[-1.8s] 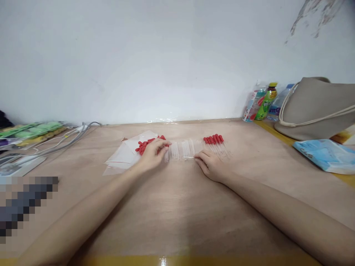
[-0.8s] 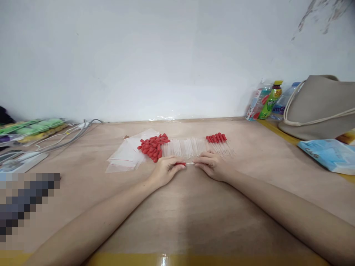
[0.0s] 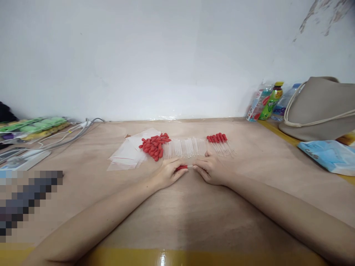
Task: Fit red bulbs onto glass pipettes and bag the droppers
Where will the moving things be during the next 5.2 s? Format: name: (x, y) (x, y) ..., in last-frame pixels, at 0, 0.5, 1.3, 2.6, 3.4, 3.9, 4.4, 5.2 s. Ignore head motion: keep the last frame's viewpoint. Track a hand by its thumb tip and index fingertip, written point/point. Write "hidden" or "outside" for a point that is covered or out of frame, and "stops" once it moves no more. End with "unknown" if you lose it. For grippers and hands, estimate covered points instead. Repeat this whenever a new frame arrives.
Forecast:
red rubber bulb: (183, 168) (183, 167) (216, 136) hidden hidden hidden hidden hidden
glass pipette: (194, 167) (192, 167) (223, 146) hidden hidden hidden hidden hidden
red rubber bulb: hidden hidden hidden (167, 135) (176, 158) (177, 159) (180, 165) (181, 169)
glass pipette: hidden hidden hidden (196, 155) (192, 156) (191, 159) (192, 165) (192, 168)
left hand: (187, 170)/(188, 168) (188, 169)/(189, 168) (185, 169)/(186, 154) (170, 134)/(169, 136) (180, 162)/(177, 159) (182, 162)/(181, 158) (184, 167)/(186, 167) (185, 171)/(186, 170)
right hand: (195, 167)/(197, 171) (193, 168)/(195, 173) (217, 140)/(222, 146) (201, 156)/(201, 159) (199, 158)/(194, 158) (197, 161)/(193, 161) (197, 165)/(194, 167) (194, 167)/(196, 172)

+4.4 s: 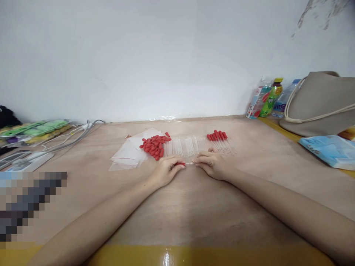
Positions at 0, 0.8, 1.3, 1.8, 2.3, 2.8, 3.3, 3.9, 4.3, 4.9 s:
red rubber bulb: (181, 164) (181, 168) (186, 155) (216, 134) hidden hidden hidden hidden hidden hidden
glass pipette: (192, 163) (193, 166) (198, 158) (223, 143) hidden hidden hidden hidden hidden hidden
red rubber bulb: hidden hidden hidden hidden hidden hidden (168, 131) (174, 127) (181, 157) (181, 157)
glass pipette: hidden hidden hidden hidden hidden (206, 144) (192, 157) stops
left hand: (184, 165)/(186, 165) (186, 169)/(187, 169) (184, 165)/(185, 153) (184, 166)/(186, 164) (185, 167)/(186, 166) (179, 156)/(180, 155) (166, 134)/(169, 134) (173, 129)/(173, 129) (182, 160)/(185, 158) (182, 159)/(183, 157)
right hand: (198, 163)/(194, 165) (194, 165)/(197, 170) (198, 158)/(199, 162) (215, 138)/(217, 142) (208, 144)/(210, 150) (210, 144)/(212, 146) (196, 158)/(191, 156) (197, 159)/(193, 158) (200, 156)/(198, 156) (198, 158)/(197, 158)

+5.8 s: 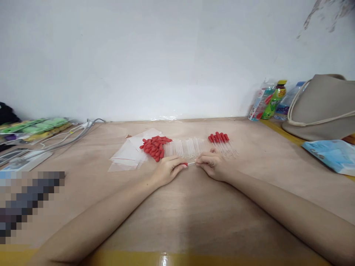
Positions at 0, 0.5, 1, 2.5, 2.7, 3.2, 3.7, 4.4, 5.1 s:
red rubber bulb: (184, 164) (184, 164) (183, 168) (217, 134) (218, 135) hidden hidden hidden hidden
glass pipette: (196, 163) (195, 163) (195, 167) (224, 144) (224, 144) hidden hidden hidden hidden
red rubber bulb: hidden hidden hidden hidden hidden hidden hidden (169, 137) (182, 160)
glass pipette: hidden hidden hidden hidden hidden hidden (203, 150) (196, 161) (197, 160)
left hand: (186, 165)/(188, 165) (187, 166)/(188, 166) (189, 170)/(190, 167) (185, 166)/(188, 157) (185, 167)/(189, 158) (186, 167)/(190, 161) (179, 154)/(175, 156) (168, 139)/(170, 139) (185, 163)/(179, 162)
right hand: (200, 163)/(199, 167) (199, 163)/(195, 163) (195, 165)/(194, 169) (217, 140)/(220, 145) (215, 140)/(220, 145) (203, 146)/(209, 148) (202, 149)/(205, 152) (199, 163)/(198, 163) (199, 163)/(196, 161)

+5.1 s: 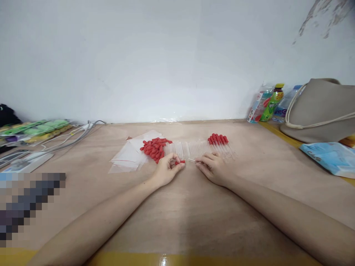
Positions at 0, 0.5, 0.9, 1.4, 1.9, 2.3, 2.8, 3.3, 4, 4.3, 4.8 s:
red rubber bulb: (181, 162) (181, 161) (182, 167) (182, 172) (182, 171) (203, 140) (202, 136) (198, 146) stops
glass pipette: (197, 162) (194, 164) (194, 167) (194, 171) (194, 171) (212, 149) (209, 145) (203, 155) stops
left hand: (184, 164)/(179, 163) (185, 164)/(185, 161) (186, 168)/(187, 168) (188, 173)/(188, 172) (188, 172)/(189, 170) (183, 170)/(183, 163) (183, 170)/(183, 166) (183, 170)/(184, 167) (183, 170)/(184, 167) (183, 170)/(184, 168) (179, 162)/(179, 162)
right hand: (199, 164)/(195, 162) (197, 166)/(194, 165) (197, 169)/(193, 168) (196, 171)/(195, 173) (194, 170)/(194, 173) (210, 147)/(211, 151) (207, 142)/(208, 145) (210, 145)/(213, 151) (208, 148)/(210, 153) (206, 158)/(210, 160) (208, 151)/(210, 151)

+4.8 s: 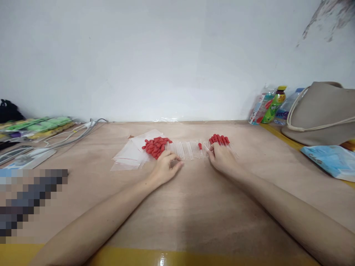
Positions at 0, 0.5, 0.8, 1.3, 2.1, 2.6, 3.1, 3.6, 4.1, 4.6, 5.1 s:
red rubber bulb: hidden (166, 138) (168, 134) (184, 159) (185, 163) (185, 166) (185, 169) (185, 171) (197, 142) (209, 140) (208, 141)
glass pipette: (208, 150) (206, 155) (206, 155) (197, 160) (196, 163) (196, 166) (196, 168) (195, 171) (207, 149) (215, 150) (214, 150)
left hand: (181, 162)/(181, 162) (168, 142)/(166, 142) (170, 138)/(171, 139) (187, 163)/(184, 161) (187, 165)/(189, 165) (189, 168)/(190, 171) (190, 170)/(190, 170) (191, 173)/(192, 171) (184, 166)/(184, 156) (185, 168)/(188, 164) (185, 168)/(188, 164)
right hand: (210, 151)/(211, 152) (203, 156)/(203, 156) (203, 156)/(203, 156) (198, 162)/(195, 160) (197, 164)/(194, 164) (197, 165)/(193, 165) (196, 167)/(197, 171) (192, 168)/(196, 176) (206, 149)/(205, 152) (210, 144)/(213, 148) (210, 149)/(212, 153)

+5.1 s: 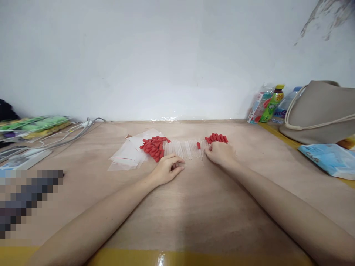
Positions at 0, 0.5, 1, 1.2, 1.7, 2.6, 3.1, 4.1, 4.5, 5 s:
red rubber bulb: hidden hidden hidden (168, 138) (168, 135) (176, 160) (176, 159) (180, 165) (181, 168) (181, 163)
glass pipette: hidden (207, 147) (190, 163) (188, 167) (187, 167) (190, 160) (189, 161) (191, 164) (192, 168) (193, 164)
left hand: (184, 167)/(186, 164) (183, 168)/(186, 164) (165, 136)/(167, 136) (166, 139)/(171, 140) (167, 138)/(169, 137) (179, 161)/(176, 157) (179, 161)/(181, 159) (184, 167)/(187, 164) (186, 170)/(188, 167) (184, 168)/(184, 161)
right hand: (208, 148)/(210, 152) (206, 142)/(208, 150) (197, 167)/(198, 168) (197, 168)/(196, 169) (195, 168)/(196, 169) (197, 161)/(197, 162) (195, 163)/(191, 162) (195, 165)/(189, 164) (193, 167)/(189, 168) (194, 165)/(191, 165)

